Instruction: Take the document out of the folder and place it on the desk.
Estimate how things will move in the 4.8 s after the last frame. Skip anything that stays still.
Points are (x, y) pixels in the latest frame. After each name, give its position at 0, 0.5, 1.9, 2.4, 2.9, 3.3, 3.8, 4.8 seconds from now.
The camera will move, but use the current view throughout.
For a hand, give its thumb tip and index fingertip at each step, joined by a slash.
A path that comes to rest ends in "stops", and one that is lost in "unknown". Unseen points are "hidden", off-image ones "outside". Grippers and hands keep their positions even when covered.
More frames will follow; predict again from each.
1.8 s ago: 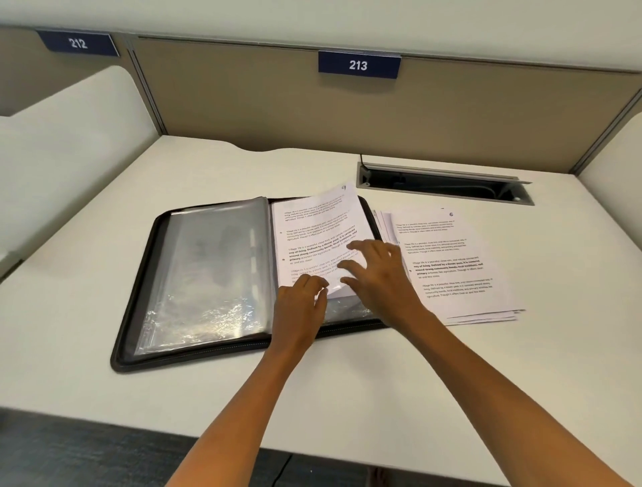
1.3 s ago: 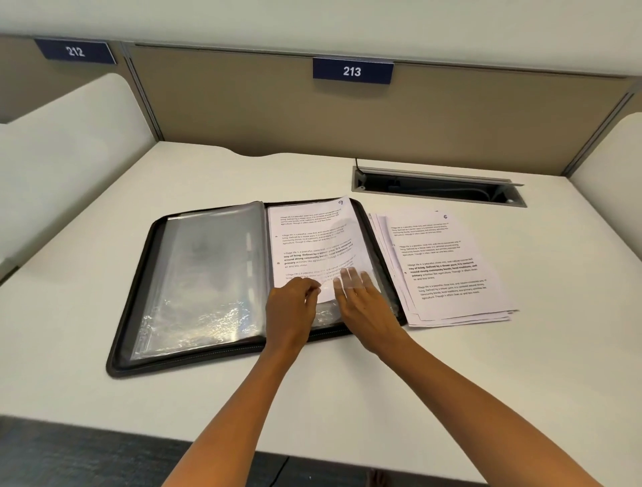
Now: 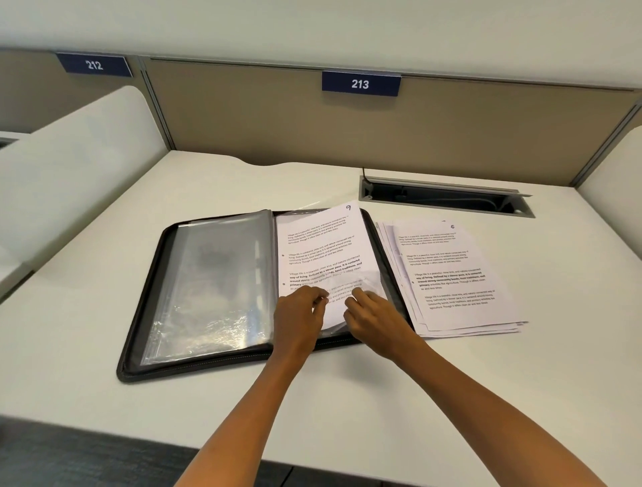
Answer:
printed sheet numbered 9: (327, 263) (334, 284) (370, 384) (434, 400) (455, 301) (455, 268) (454, 269) (449, 272)
left hand: (323, 297)/(327, 293) (325, 313)/(325, 299) (315, 383)/(314, 375) (368, 402)/(368, 391) (400, 293)/(403, 286) (408, 262)/(404, 253) (403, 267)/(400, 257) (342, 291)/(342, 291)
right hand: (363, 312)/(366, 323) (383, 321)/(377, 337) (440, 396)/(449, 390) (528, 430)/(529, 419) (529, 333)/(530, 325) (505, 291)/(510, 287) (502, 290)/(507, 286) (380, 297)/(379, 289)

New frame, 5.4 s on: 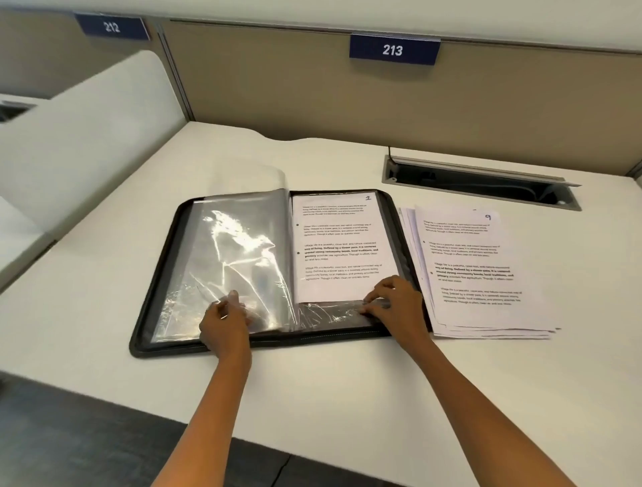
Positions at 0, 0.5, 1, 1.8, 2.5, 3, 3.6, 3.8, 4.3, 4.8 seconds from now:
printed sheet numbered 1: (343, 247) (339, 245) (339, 241) (337, 239) (347, 263) (345, 264) (348, 265) (347, 265) (347, 263) (347, 269)
left hand: (231, 290)/(237, 299) (314, 320)/(306, 332) (319, 293)/(324, 292) (319, 293)/(321, 291) (327, 321)/(321, 310) (334, 336)/(336, 323) (345, 323)/(341, 314) (344, 319)/(338, 308) (331, 293)/(330, 294) (328, 293)/(327, 292)
right hand: (355, 309)/(361, 305) (348, 286)/(353, 287) (352, 302)/(338, 291) (383, 318)/(380, 309) (416, 341)/(397, 345) (387, 336)/(386, 320) (391, 336)/(382, 334) (388, 325)/(384, 323) (377, 345)/(355, 323) (397, 310)/(390, 313)

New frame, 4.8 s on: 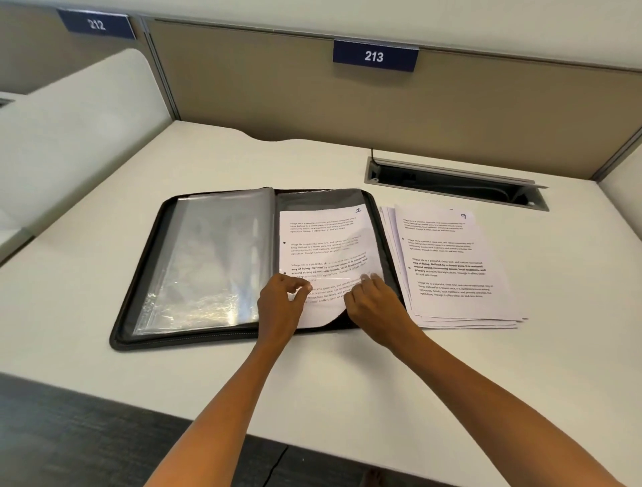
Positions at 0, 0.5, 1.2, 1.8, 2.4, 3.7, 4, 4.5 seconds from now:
printed sheet numbered 1: (329, 263) (335, 306) (341, 353) (402, 385) (464, 294) (446, 271) stops
left hand: (309, 285)/(309, 284) (304, 316)/(303, 308) (279, 367)/(287, 362) (341, 392)/(344, 375) (418, 298)/(415, 284) (306, 275)/(302, 265) (244, 259)/(235, 246) (239, 258)/(202, 250)
right hand: (376, 301)/(369, 304) (385, 359)/(380, 354) (394, 359)/(407, 347) (460, 382)/(467, 372) (517, 314)/(523, 310) (415, 260)/(422, 251) (319, 274)/(325, 253) (276, 260)/(288, 240)

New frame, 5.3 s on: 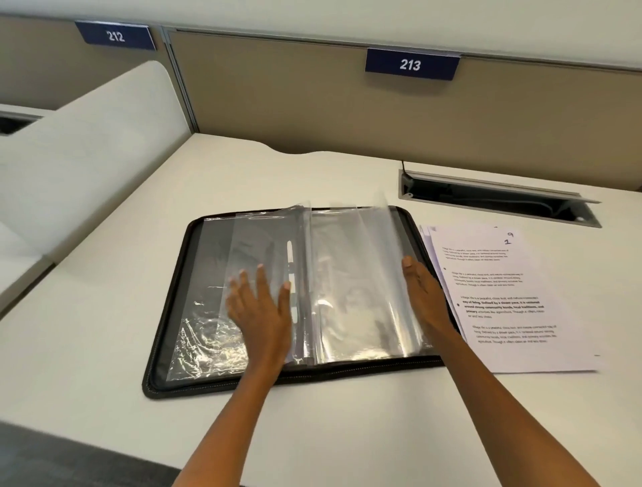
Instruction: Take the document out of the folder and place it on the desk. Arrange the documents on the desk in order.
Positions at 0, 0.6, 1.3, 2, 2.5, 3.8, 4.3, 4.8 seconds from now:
printed sheet numbered 1: (504, 299) (504, 299) (504, 299) (504, 299) (507, 299) (471, 180) hidden hidden
stack of printed papers: (502, 296) (502, 296) (502, 296) (502, 296) (500, 297) (467, 164) (426, 217) (396, 256)
left hand: (287, 284)/(260, 265) (317, 294)/(271, 280) (375, 284)/(374, 268) (467, 296)/(450, 270) (512, 312)/(463, 277) (408, 197)/(401, 179) unknown
right hand: (404, 262)/(402, 255) (410, 268)/(420, 255) (409, 296)/(416, 269) (533, 283)/(529, 266) (533, 279)/(552, 278) (531, 188)/(522, 181) unknown

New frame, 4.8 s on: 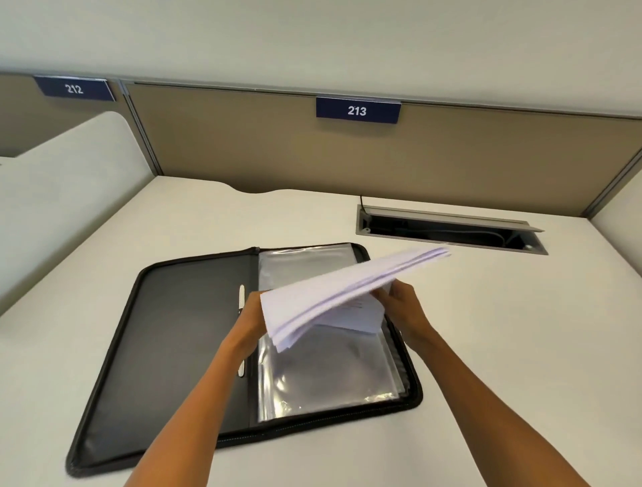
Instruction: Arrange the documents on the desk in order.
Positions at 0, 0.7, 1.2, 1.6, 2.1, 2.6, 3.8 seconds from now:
black zip folder with clear sleeves: (251, 346) (251, 346) (254, 346) (361, 351) (440, 357) (497, 360) (598, 441)
printed sheet numbered 1: hidden (305, 296) (276, 312) (335, 327) (395, 333) (403, 341) (405, 373)
stack of printed papers: (341, 299) (305, 296) (276, 312) (335, 327) (395, 333) (403, 341) (405, 373)
left hand: (279, 300)/(289, 293) (267, 296)/(273, 296) (244, 314)/(246, 318) (303, 328)/(304, 329) (366, 331)/(361, 328) (376, 334)/(372, 333) (378, 369)/(375, 366)
right hand: (363, 282)/(369, 299) (373, 279)/(368, 304) (343, 350)/(355, 311) (450, 369)/(452, 325) (473, 354)/(476, 314) (529, 365)/(527, 332) (588, 453)/(581, 405)

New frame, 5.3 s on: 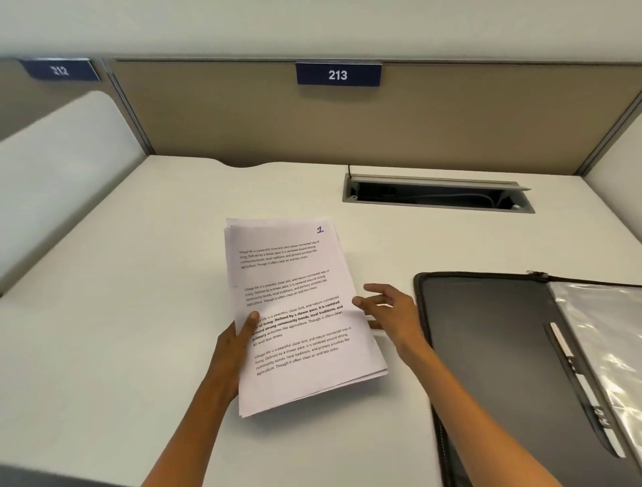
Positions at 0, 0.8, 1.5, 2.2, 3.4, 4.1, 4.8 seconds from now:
printed sheet numbered 9: hidden hidden hidden (171, 264) (154, 257) (183, 273) (226, 325)
printed sheet numbered 1: (299, 311) (211, 291) (231, 262) (207, 204) (135, 179) (133, 185) (133, 185)
stack of printed papers: (299, 311) (219, 300) (177, 284) (171, 265) (154, 257) (164, 277) (95, 250)
left hand: (259, 311)/(265, 309) (178, 290)/(185, 280) (142, 283)/(146, 272) (132, 272)/(139, 263) (112, 263)/(108, 258) (117, 274)/(125, 268) (67, 270)/(65, 260)
right hand: (355, 301)/(364, 288) (269, 290)/(274, 284) (281, 261)/(286, 252) (213, 243)/(235, 233) (170, 217)/(174, 217) (210, 240)/(213, 235) (218, 308)/(237, 298)

